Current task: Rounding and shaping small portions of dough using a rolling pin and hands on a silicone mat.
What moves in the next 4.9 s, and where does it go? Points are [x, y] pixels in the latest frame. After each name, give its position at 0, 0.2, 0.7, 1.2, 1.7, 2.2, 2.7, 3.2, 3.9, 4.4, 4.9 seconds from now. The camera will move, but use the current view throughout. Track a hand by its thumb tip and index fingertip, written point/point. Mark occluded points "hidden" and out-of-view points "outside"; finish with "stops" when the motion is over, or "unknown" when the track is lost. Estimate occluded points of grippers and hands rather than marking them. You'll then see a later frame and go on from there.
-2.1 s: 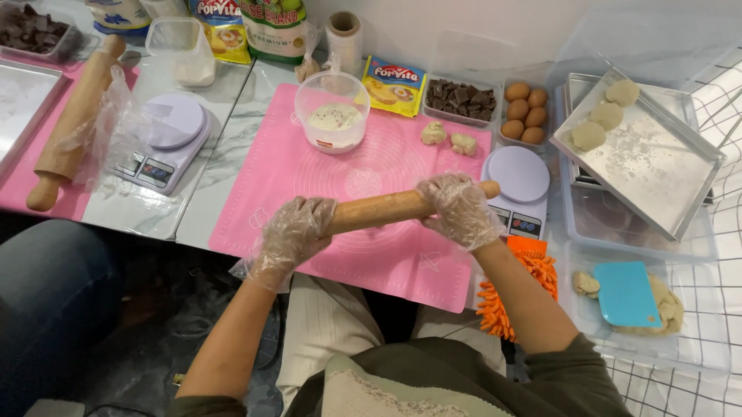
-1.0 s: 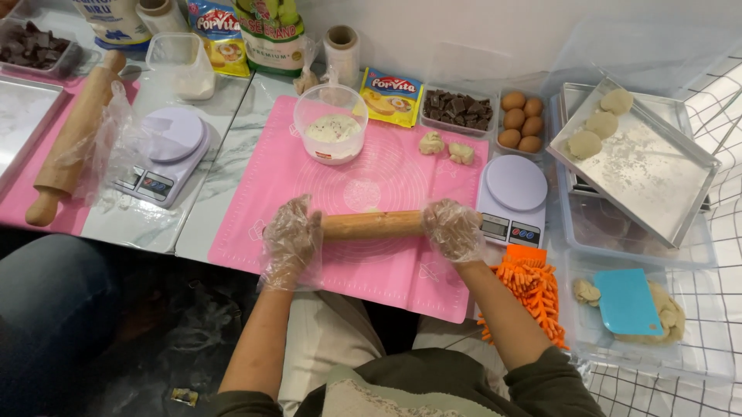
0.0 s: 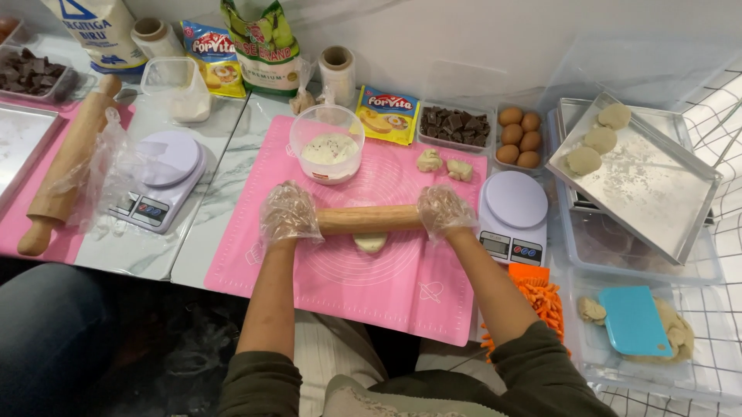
wooden rolling pin: [369, 219] [367, 225] [369, 241] [371, 257] [371, 260] [373, 226] [371, 208] [369, 226] [369, 260] [368, 264] [413, 203]
left hand: [317, 201]/[305, 189] [318, 205]/[300, 192] [312, 238]/[297, 216] [317, 258]/[296, 234] [312, 255]/[291, 233] [309, 201]/[288, 188] [309, 170]/[280, 154] [308, 202]/[283, 189] [301, 252]/[282, 233] [297, 258]/[274, 238] [364, 224]/[357, 205]
right hand: [422, 196]/[423, 205] [423, 210]/[427, 217] [430, 232]/[433, 212] [425, 261]/[433, 234] [417, 266]/[439, 243] [426, 209]/[433, 200] [414, 184]/[420, 173] [414, 220]/[415, 203] [418, 273]/[423, 244] [412, 284]/[415, 251] [446, 265]/[468, 232]

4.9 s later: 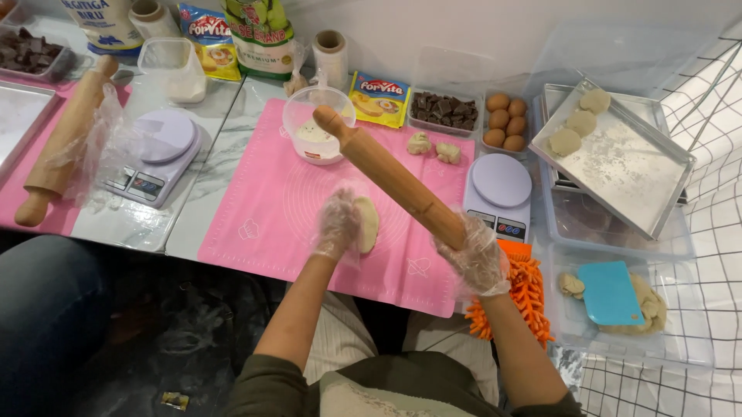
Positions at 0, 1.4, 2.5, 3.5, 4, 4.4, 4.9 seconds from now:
wooden rolling pin: [400, 185] [356, 222] [358, 198] [353, 228] [355, 225] [360, 204] [359, 195]
left hand: [354, 209]/[347, 191] [289, 206]/[284, 213] [303, 175]/[293, 161] [290, 218]/[276, 198] [300, 213]/[283, 191] [306, 176]/[283, 157] [301, 161]/[276, 144]
right hand: [430, 245]/[452, 214] [398, 236]/[400, 207] [408, 180]/[413, 164] [402, 218]/[405, 196] [404, 217]/[410, 195] [403, 188]/[403, 171] [412, 179]/[407, 161]

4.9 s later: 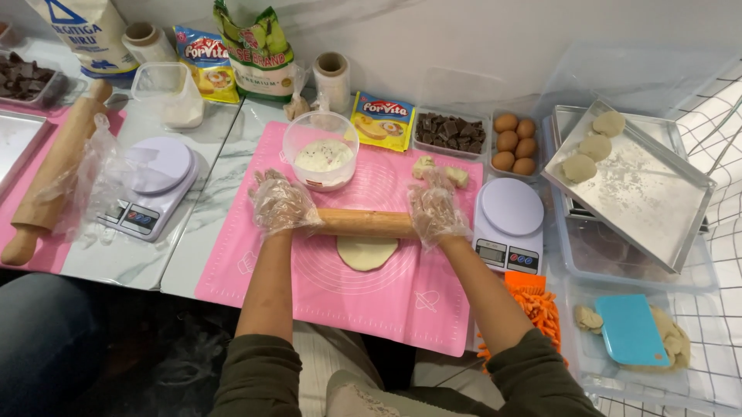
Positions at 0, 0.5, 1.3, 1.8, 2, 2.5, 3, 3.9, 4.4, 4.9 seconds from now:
wooden rolling pin: [363, 224] [359, 243] [357, 276] [367, 239] [369, 231] [366, 242] [368, 231] [354, 256] [366, 237] [370, 230]
left hand: [301, 190]/[275, 172] [295, 211]/[274, 195] [288, 255]/[268, 231] [302, 199]/[279, 184] [302, 194]/[271, 179] [291, 209]/[267, 193] [290, 190]/[271, 177] [286, 219]/[266, 203] [296, 199]/[273, 186] [294, 188]/[271, 173]
right hand: [418, 206]/[412, 187] [408, 244]/[410, 216] [398, 294]/[410, 267] [414, 236]/[421, 220] [416, 215]/[422, 196] [407, 239]/[410, 223] [407, 215]/[409, 199] [398, 275]/[407, 246] [405, 230]/[410, 207] [401, 215]/[403, 202]

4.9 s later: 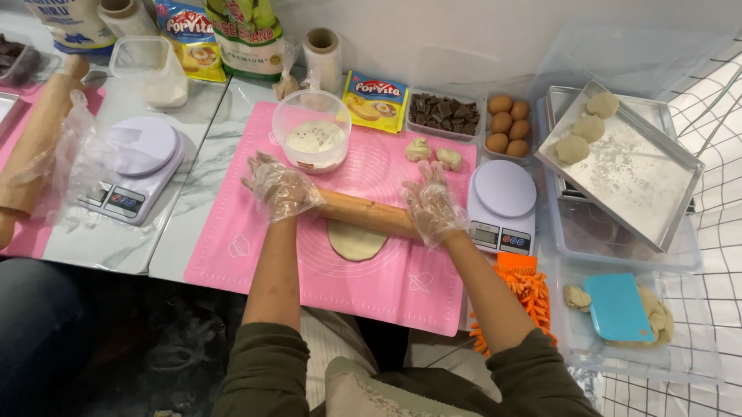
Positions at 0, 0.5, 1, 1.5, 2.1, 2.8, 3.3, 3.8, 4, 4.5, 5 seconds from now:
wooden rolling pin: [365, 214] [341, 235] [337, 252] [342, 248] [301, 227] [258, 213] [260, 216] [262, 219] [258, 221] [248, 218] [256, 207]
dark chocolate chunk: hidden hidden hidden hidden hidden hidden hidden hidden hidden [418, 134] [365, 218]
left hand: [286, 171]/[262, 156] [276, 218]/[261, 200] [265, 235]/[239, 214] [337, 265]/[289, 250] [326, 222]/[283, 207] [279, 206]/[248, 187] [290, 221]/[274, 212] [286, 208]/[238, 182] [277, 212]/[240, 198] [270, 237]/[232, 212] [263, 238]/[231, 209]
right hand: [397, 199]/[398, 185] [384, 262]/[397, 231] [380, 294]/[391, 255] [387, 283]/[391, 247] [393, 244]/[401, 212] [436, 109]/[428, 99] [425, 123]/[423, 118] [425, 117]/[421, 113] [431, 115]/[435, 118] [414, 135]/[414, 126] [361, 219]/[357, 213]

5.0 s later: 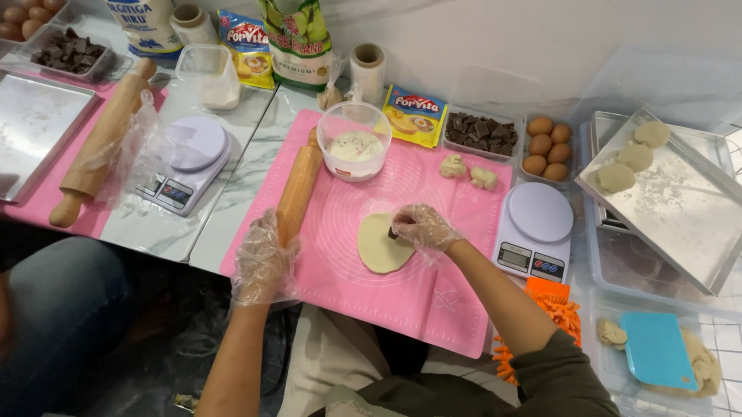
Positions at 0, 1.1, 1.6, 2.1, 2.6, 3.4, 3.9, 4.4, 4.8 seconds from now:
dark chocolate chunk: [393, 233] [384, 238] [384, 238] [384, 238] [384, 238] [385, 245] hidden hidden hidden
dark chocolate chunk: hidden hidden hidden [430, 174] [385, 235] [386, 237] hidden hidden hidden
left hand: [296, 244]/[268, 214] [305, 222]/[283, 204] [346, 237]/[335, 223] [337, 240]/[341, 231] [357, 266]/[358, 254] [373, 269]/[366, 265] [381, 235]/[381, 230] [373, 239]/[372, 227] [367, 235]/[361, 223]
right hand: [390, 233]/[387, 228] [473, 145]/[477, 141] [463, 130]/[458, 129] [430, 179]/[427, 171] [390, 237]/[385, 231] [396, 231]/[398, 217] [398, 235]/[394, 228] [391, 245]/[390, 239] [388, 244]/[391, 234]

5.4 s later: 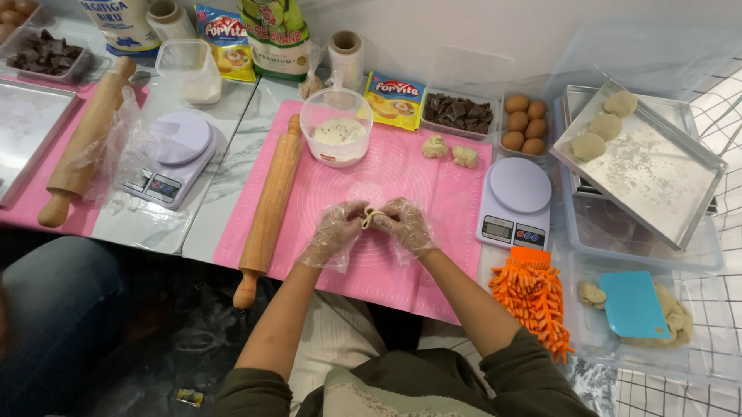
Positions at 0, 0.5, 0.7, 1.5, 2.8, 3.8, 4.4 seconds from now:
piece of dough: [370, 217] [388, 223] [384, 223] [379, 219] [376, 212] [404, 234] [406, 235]
left hand: [363, 223]/[368, 204] [379, 230]/[380, 217] [376, 223]/[375, 218] [376, 227]/[370, 207] [375, 214]/[372, 208] [397, 257]/[387, 226] [409, 252]/[405, 222]
right hand: [373, 218]/[377, 212] [395, 245]/[404, 214] [395, 236]/[396, 223] [383, 232]/[390, 205] [377, 219]/[372, 200] [399, 249]/[398, 218] [411, 240]/[411, 226]

